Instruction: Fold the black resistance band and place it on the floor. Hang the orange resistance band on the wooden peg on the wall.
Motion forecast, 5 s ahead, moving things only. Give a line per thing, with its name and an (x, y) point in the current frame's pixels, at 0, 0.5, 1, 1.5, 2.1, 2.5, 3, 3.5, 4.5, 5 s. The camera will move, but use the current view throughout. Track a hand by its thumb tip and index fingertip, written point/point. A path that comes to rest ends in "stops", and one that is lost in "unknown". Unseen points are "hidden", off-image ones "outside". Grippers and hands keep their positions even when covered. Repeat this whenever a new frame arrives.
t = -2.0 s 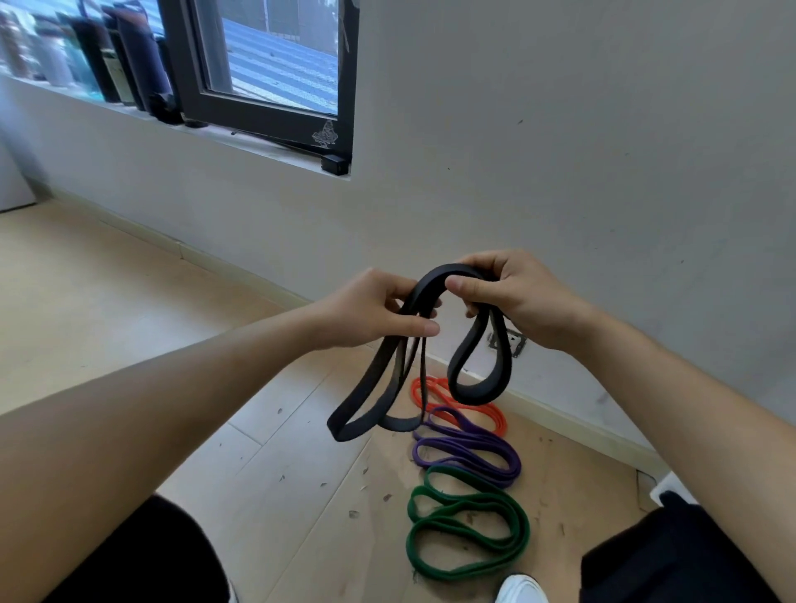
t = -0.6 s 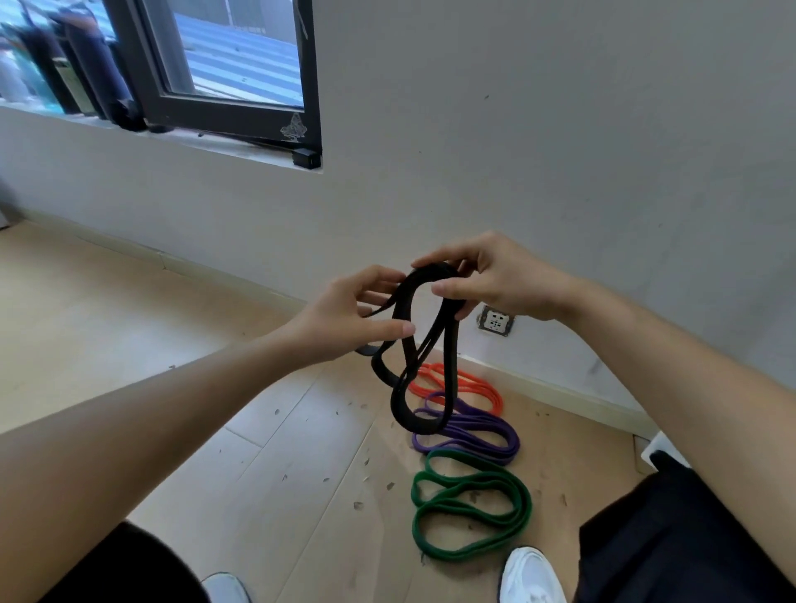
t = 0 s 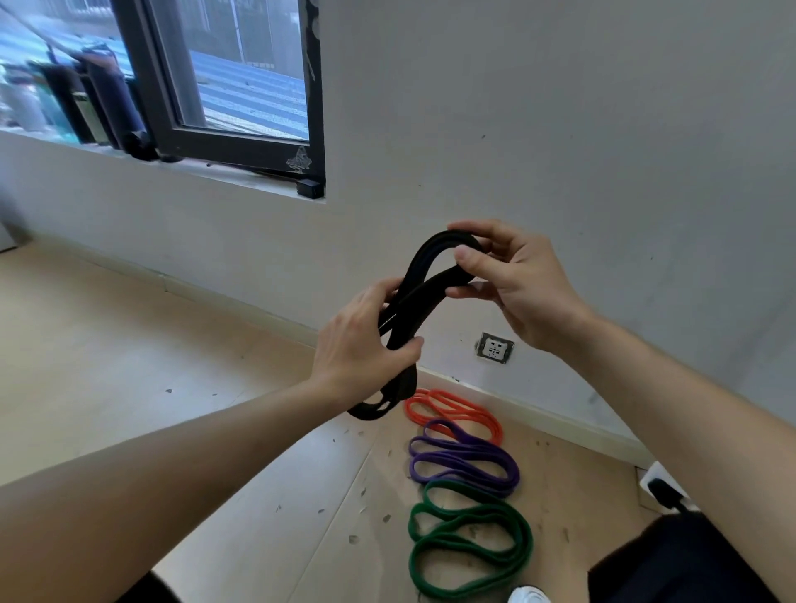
black resistance band: (410, 311) (407, 361) (429, 531) outside outside (420, 599) (420, 599) (420, 599) (420, 599) hidden
orange resistance band: (455, 413) (455, 413) (455, 413) (455, 413) (455, 413) (455, 413) (455, 413) (446, 406) (414, 341) (520, 177)
left hand: (422, 338)/(405, 281) (380, 372)/(389, 354) (396, 538)/(398, 524) outside outside (430, 584)/(430, 579) (428, 558)/(428, 534) (423, 545)/(422, 531) (431, 304)/(422, 290) (536, 95)/(530, 108)
right hand: (459, 253)/(451, 232) (482, 332)/(472, 311) (482, 515)/(477, 497) outside outside (485, 569)/(489, 576) (495, 430)/(501, 434) (486, 419)/(491, 414) (441, 295)/(439, 281) (553, 156)/(547, 156)

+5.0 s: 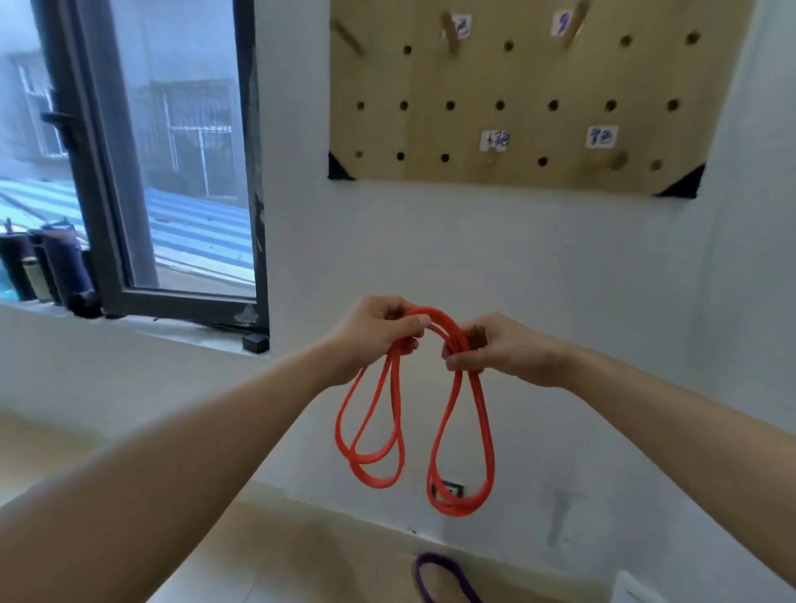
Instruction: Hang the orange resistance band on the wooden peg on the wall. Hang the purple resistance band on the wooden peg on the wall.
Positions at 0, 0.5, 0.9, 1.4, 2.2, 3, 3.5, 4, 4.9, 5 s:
orange resistance band: (417, 398) (488, 221) (423, 108) (443, 116) (447, 112) (438, 122) stops
purple resistance band: (445, 578) (445, 578) (445, 578) (445, 578) (445, 578) (445, 578) (445, 578) (445, 578) outside outside
left hand: (426, 320)/(425, 325) (461, 143)/(466, 144) outside (431, 20)/(424, 20) (464, 162)/(456, 142) (446, 185)/(443, 163) (423, 297)/(430, 292) (374, 576)/(379, 573) outside outside
right hand: (448, 363)/(444, 361) (513, 154)/(505, 148) outside (461, 45)/(471, 33) (497, 113)/(496, 113) (478, 140)/(487, 138) (489, 274)/(489, 272) (430, 557)/(430, 555) outside outside

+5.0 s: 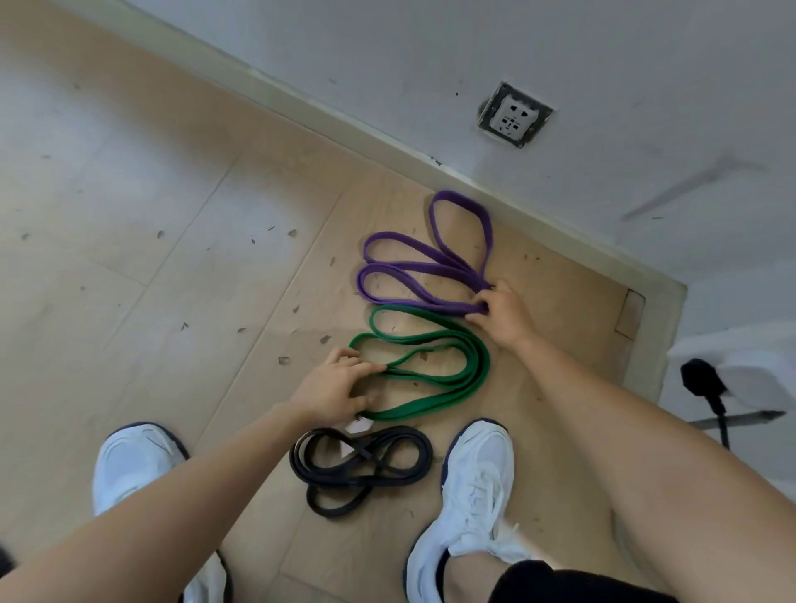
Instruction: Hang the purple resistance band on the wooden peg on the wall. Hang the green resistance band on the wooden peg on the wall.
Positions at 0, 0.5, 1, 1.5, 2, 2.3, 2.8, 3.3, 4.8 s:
purple resistance band: (432, 264) (409, 263) (406, 320) (604, 218) hidden hidden hidden hidden hidden
left hand: (372, 399)/(383, 361) (373, 335)/(373, 312) (432, 318)/(415, 296) unknown
right hand: (466, 319)/(473, 310) (443, 273)/(455, 268) (465, 350)/(461, 300) (620, 253)/(646, 190) unknown

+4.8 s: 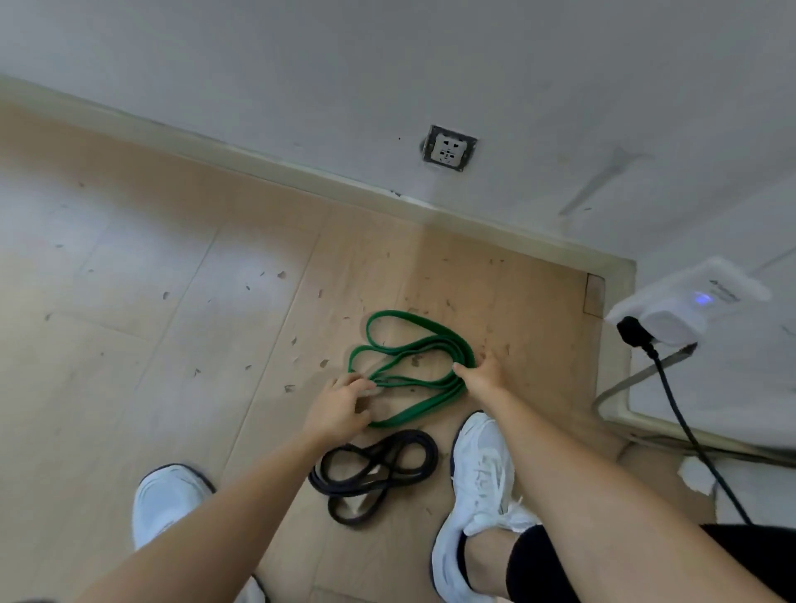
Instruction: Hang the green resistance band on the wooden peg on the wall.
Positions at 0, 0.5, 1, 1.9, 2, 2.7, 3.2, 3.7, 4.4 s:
green resistance band: (412, 368) (401, 365) (361, 341) (345, 221) (411, 147) hidden hidden hidden hidden
left hand: (370, 414)/(375, 388) (362, 409)/(365, 396) (344, 332)/(323, 248) (394, 104)/(390, 97) outside unknown
right hand: (450, 365)/(477, 355) (441, 366)/(450, 355) (367, 332)/(372, 303) (409, 205)/(405, 155) (436, 121)/(439, 64) unknown

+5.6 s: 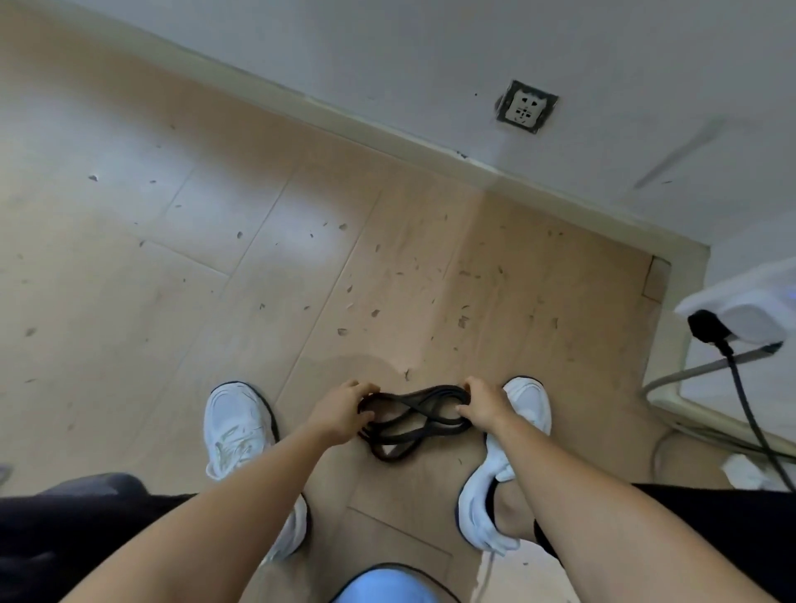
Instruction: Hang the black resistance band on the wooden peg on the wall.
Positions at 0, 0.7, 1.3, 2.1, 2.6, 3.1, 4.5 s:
black resistance band: (414, 419) (389, 405) (417, 259) hidden hidden hidden hidden
left hand: (373, 413)/(376, 392) (402, 371)/(399, 348) (422, 262)/(413, 265) unknown
right hand: (457, 409)/(465, 396) (407, 380)/(406, 361) (443, 298)/(447, 283) unknown

